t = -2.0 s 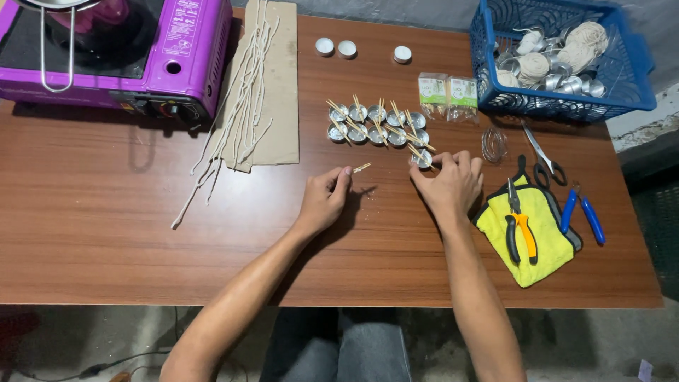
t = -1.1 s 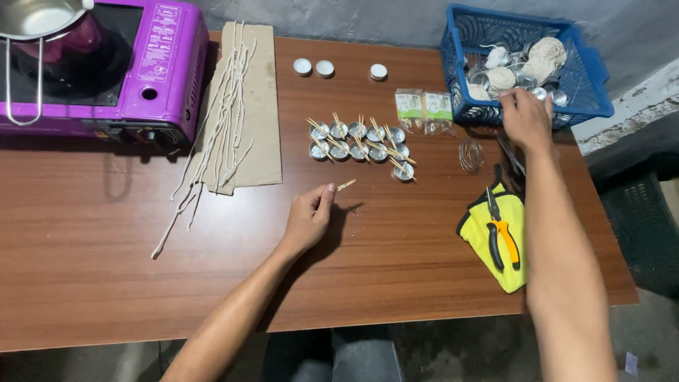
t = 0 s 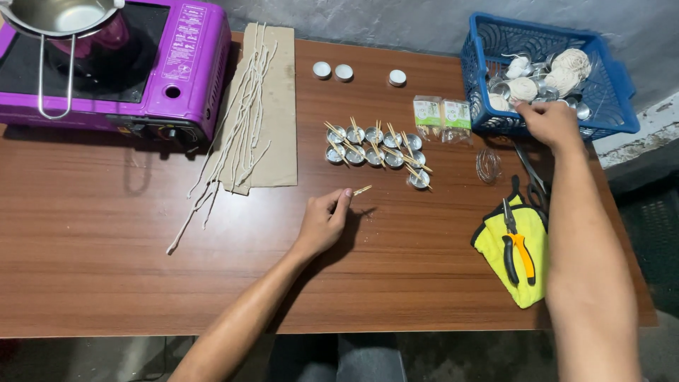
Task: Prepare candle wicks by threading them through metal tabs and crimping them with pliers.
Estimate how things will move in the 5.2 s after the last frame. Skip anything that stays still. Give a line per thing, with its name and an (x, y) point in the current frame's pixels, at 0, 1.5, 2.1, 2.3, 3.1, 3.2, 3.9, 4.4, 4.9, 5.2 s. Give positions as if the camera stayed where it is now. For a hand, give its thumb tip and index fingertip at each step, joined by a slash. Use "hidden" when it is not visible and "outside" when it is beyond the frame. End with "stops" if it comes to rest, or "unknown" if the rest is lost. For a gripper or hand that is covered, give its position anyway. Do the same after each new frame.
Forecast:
toothpick pair with wick: (362, 190) (364, 190) (365, 189) (370, 193) (372, 196) (373, 196) (377, 206) (401, 171) stops
aluminum tealight cup: hidden (460, 140) (396, 184) (397, 185) (399, 177) stops
left hand: (349, 192)/(338, 215) (350, 191)/(347, 214) (351, 190)/(347, 214) (358, 195)/(352, 217) (359, 197)/(355, 218) (360, 198)/(355, 218) (365, 204)/(358, 225) (356, 194)/(351, 216) stops
right hand: (515, 102)/(522, 121) (466, 146)/(467, 137) (400, 197)/(397, 195) (409, 193)/(407, 190) (407, 189)/(408, 190) (407, 188)/(408, 189) (387, 206)/(384, 201) (418, 186)/(420, 183) stops

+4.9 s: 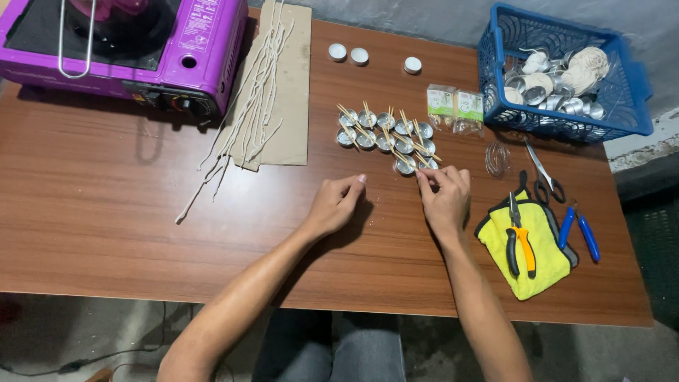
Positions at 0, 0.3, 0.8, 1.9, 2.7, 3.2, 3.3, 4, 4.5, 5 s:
right hand: (419, 176)/(421, 173) (420, 177)/(422, 173) (422, 176)/(425, 173) (430, 180)/(442, 174) (427, 180)/(437, 173) (426, 180)/(438, 174) (426, 180)/(438, 174) (427, 181)/(438, 175) (437, 187)/(445, 173) (446, 190)/(454, 186)

